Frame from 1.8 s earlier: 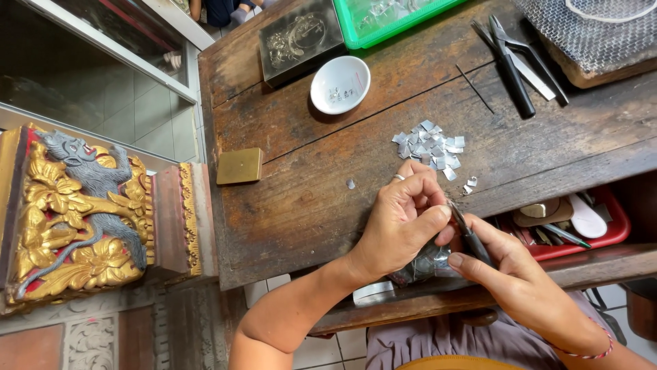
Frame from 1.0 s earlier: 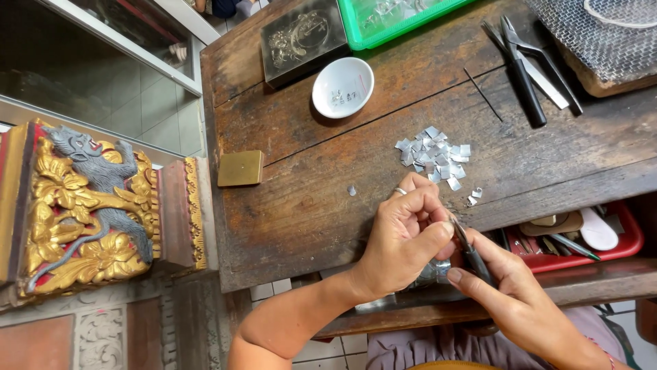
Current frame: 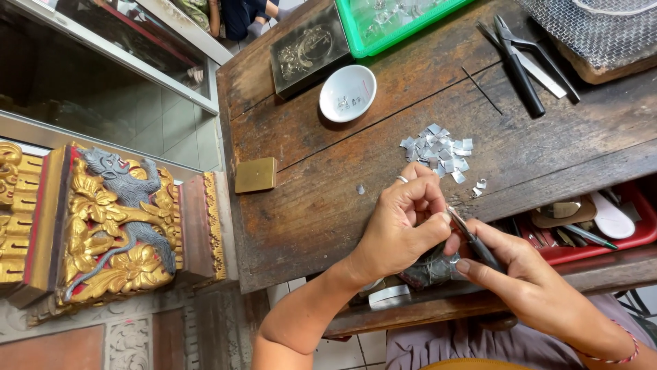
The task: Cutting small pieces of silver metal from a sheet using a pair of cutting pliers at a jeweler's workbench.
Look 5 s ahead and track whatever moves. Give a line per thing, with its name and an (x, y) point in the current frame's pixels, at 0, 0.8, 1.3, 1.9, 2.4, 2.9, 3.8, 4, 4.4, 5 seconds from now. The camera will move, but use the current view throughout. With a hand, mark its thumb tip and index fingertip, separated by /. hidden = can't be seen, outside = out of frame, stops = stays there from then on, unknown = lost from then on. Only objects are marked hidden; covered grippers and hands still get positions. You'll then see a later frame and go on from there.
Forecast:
black-handled cutting pliers: (475, 243) (478, 239) (476, 243) (476, 243) (474, 242) (484, 237) (486, 238) (490, 235) (498, 238) (499, 237)
small round silver piece: (449, 213) (453, 208) (451, 211) (449, 212) (446, 212) (428, 194) (431, 179) (428, 177) (431, 184) (436, 190)
left hand: (445, 220)/(440, 221) (450, 218)/(445, 217) (445, 219)/(442, 219) (445, 220)/(440, 219) (443, 219)/(438, 217) (428, 198)/(415, 199) (428, 197)/(412, 177) (428, 194)/(419, 172) (427, 194)/(429, 181) (430, 201)/(431, 189)
right hand: (464, 267)/(446, 255) (464, 264)/(447, 248) (468, 268)/(447, 255) (469, 267)/(448, 258) (466, 269)/(449, 264) (467, 260)/(457, 248) (471, 267)/(461, 246) (474, 265)/(463, 246) (482, 269)/(470, 247) (482, 268)/(471, 245)

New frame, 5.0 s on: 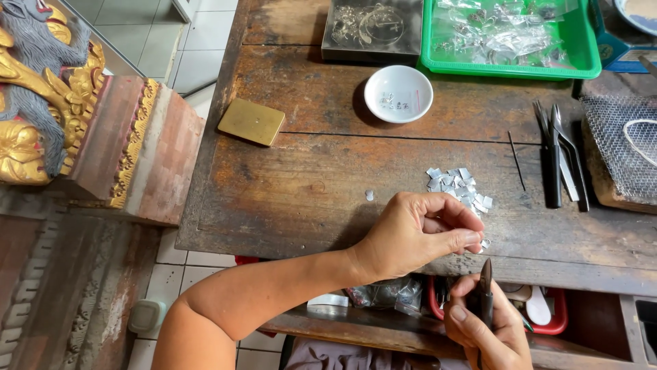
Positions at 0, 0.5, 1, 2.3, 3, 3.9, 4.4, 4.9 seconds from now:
black-handled cutting pliers: (486, 295) (489, 292) (491, 303) (492, 319) (524, 324) (505, 308) stops
small round silver piece: (481, 236) (493, 249) (494, 251) (485, 248) (491, 257) (504, 283) stops
left hand: (471, 243)/(476, 233) (483, 257)/(489, 246) (482, 257)/(486, 246) (479, 266)/(482, 236) (480, 269)/(483, 243) (494, 289)/(502, 275) stops
right hand: (458, 315)/(456, 291) (459, 313)/(457, 289) (463, 319)/(459, 296) (459, 327)/(460, 314) (497, 325)/(516, 295) (498, 316)/(509, 274) (498, 319)/(503, 276) (495, 325)/(499, 280)

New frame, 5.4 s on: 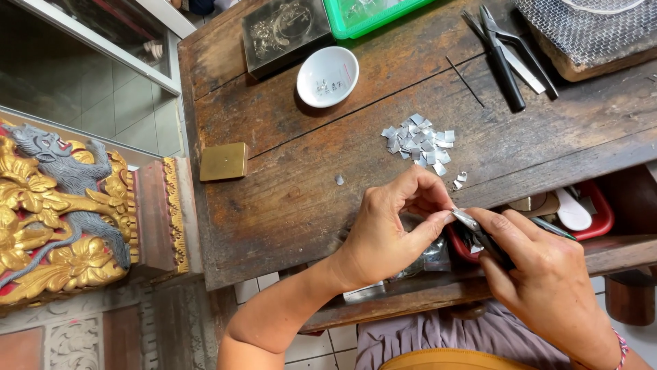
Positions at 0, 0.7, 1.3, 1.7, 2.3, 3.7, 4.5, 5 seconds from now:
black-handled cutting pliers: (485, 236) (490, 230) (529, 226) (532, 222) (530, 223) (469, 199) (537, 232) hidden
small round silver piece: (454, 212) (449, 206) (438, 185) (438, 184) (442, 181) (436, 181) (421, 186) (333, 189)
left hand: (446, 218)/(444, 203) (443, 212)/(437, 194) (423, 196)/(412, 174) (426, 194)/(428, 181) (428, 193)/(432, 179) (424, 193)/(413, 163) (400, 189)/(402, 174) (320, 185)/(321, 174)
right hand: (488, 258)/(468, 211) (497, 255)/(475, 208) (507, 231)/(503, 202) (509, 230)/(504, 205) (507, 229)/(503, 205) (483, 211)/(451, 165) (522, 218)/(518, 189) (544, 247)/(543, 236)

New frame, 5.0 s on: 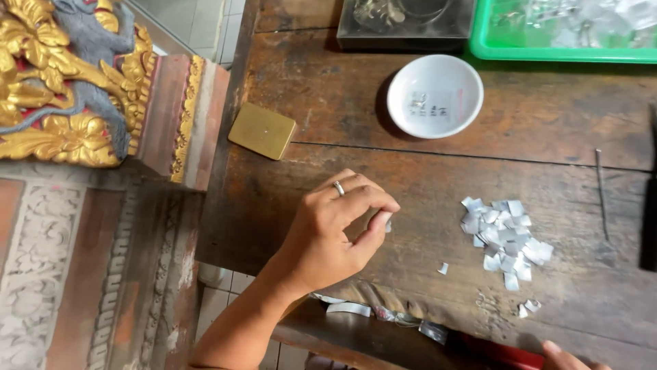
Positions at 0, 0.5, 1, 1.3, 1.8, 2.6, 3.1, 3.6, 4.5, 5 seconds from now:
black-handled cutting pliers: hidden hidden hidden outside outside outside outside outside (606, 341) (599, 323)
small round silver piece: (391, 214) (422, 234) stops
left hand: (384, 217)/(395, 211) (377, 213)/(391, 211) (395, 205)/(409, 188) (455, 257)/(412, 214) (555, 294)/(542, 246) (563, 284)/(586, 267) (504, 317)/(482, 312) (468, 298)/(469, 283) (467, 331)/(469, 333) (523, 327)/(543, 331)
right hand: (551, 333)/(559, 325) (602, 293)/(605, 287) (630, 302)/(625, 304) (584, 355)/(589, 342) outside outside outside outside/(624, 367) unknown

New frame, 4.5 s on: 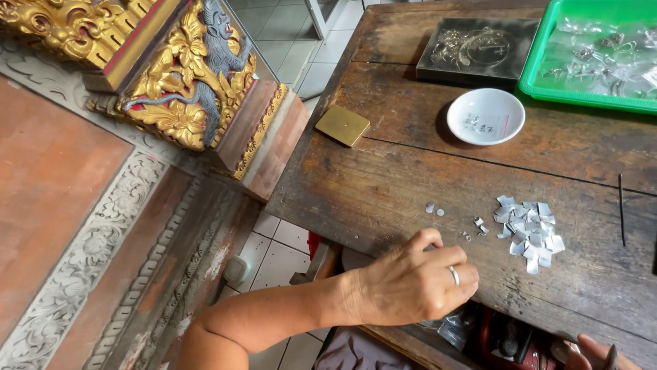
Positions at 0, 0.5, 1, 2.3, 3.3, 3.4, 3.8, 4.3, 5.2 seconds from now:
black-handled cutting pliers: (593, 365) (593, 364) outside (530, 356) (515, 341) (512, 340) (508, 338) (508, 343) (509, 346)
small square silver piece: hidden hidden (548, 301) (547, 312) (529, 303) (526, 303) (528, 307) (532, 313) (531, 317)
left hand: (467, 280)/(469, 282) (509, 260)/(523, 258) (535, 306)/(538, 300) (523, 301)/(554, 278) (517, 306)/(512, 306) (513, 304)/(505, 306) (515, 311)/(502, 308) (518, 319)/(508, 315) (515, 323)/(508, 317)

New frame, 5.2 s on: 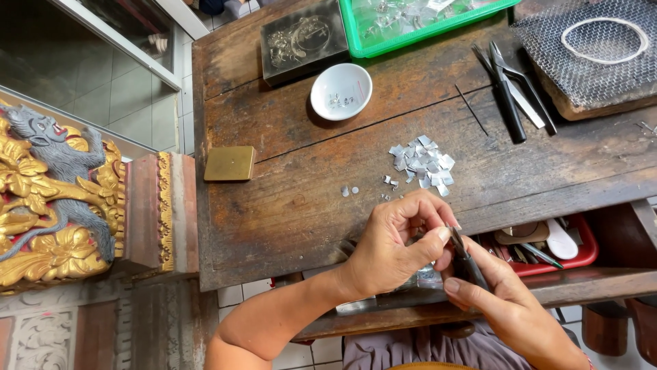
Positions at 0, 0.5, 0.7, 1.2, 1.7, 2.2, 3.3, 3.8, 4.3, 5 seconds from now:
right hand: (450, 286)/(435, 266) (451, 282)/(441, 271) (449, 280)/(441, 268) (448, 283)/(430, 241) (448, 286)/(429, 242) (453, 287)/(435, 262) (455, 287)/(436, 265) (453, 280)/(436, 243) (452, 282)/(436, 256) (454, 285)/(433, 247)

